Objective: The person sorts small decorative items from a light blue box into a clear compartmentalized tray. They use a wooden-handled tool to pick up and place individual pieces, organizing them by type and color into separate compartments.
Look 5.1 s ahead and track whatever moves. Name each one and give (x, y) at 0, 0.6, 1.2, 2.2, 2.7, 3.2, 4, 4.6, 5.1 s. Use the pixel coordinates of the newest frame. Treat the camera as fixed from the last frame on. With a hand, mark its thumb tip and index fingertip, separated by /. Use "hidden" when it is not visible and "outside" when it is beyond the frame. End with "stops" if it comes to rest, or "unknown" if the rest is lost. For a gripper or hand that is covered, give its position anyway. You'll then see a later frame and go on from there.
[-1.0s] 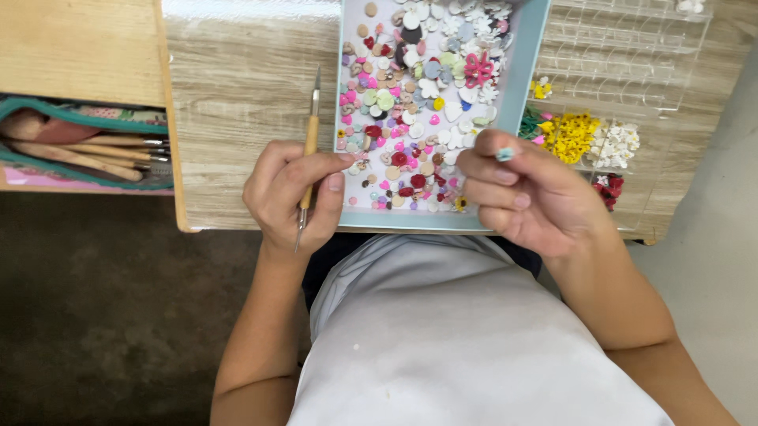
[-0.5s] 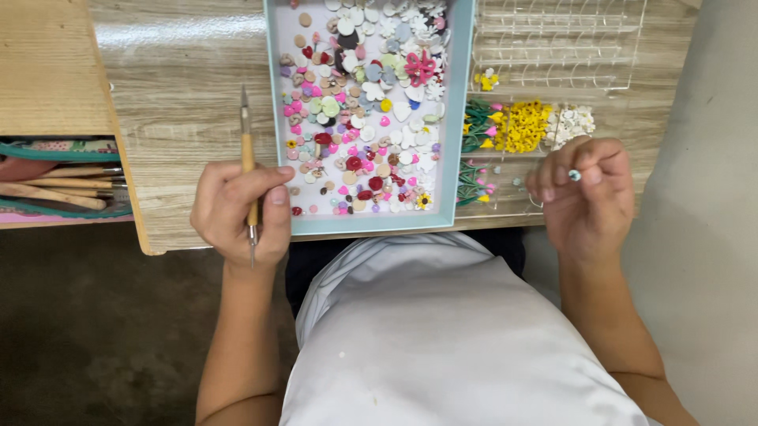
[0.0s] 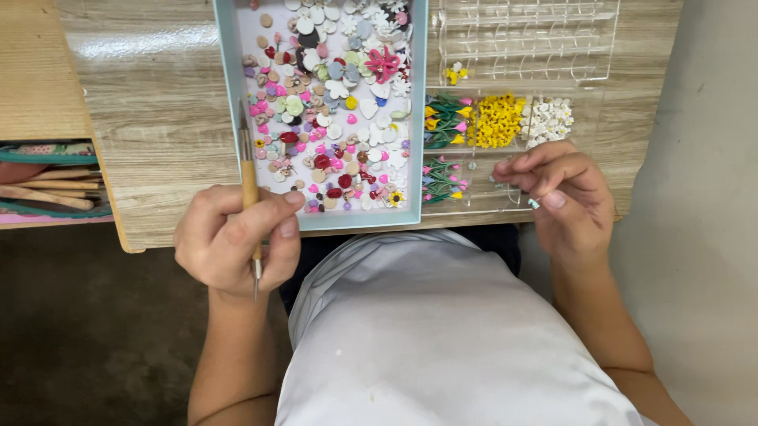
wooden-handled dotting tool: (250, 193) (339, 182) (369, 176) (427, 183) (427, 186) (390, 176) stops
left hand: (289, 221)/(296, 202) (365, 211)/(380, 199) (385, 188)/(402, 184) (459, 215)/(465, 197) (462, 215)/(467, 200) (419, 196)/(426, 185) (417, 191)/(424, 185) stops
right hand: (552, 195)/(548, 191) (544, 182)/(534, 180) (487, 162)/(490, 157) (474, 201)/(474, 213) (485, 213)/(489, 208) (518, 173)/(520, 169) (556, 167)/(558, 170) (499, 177)/(496, 170) (490, 191)/(483, 186)

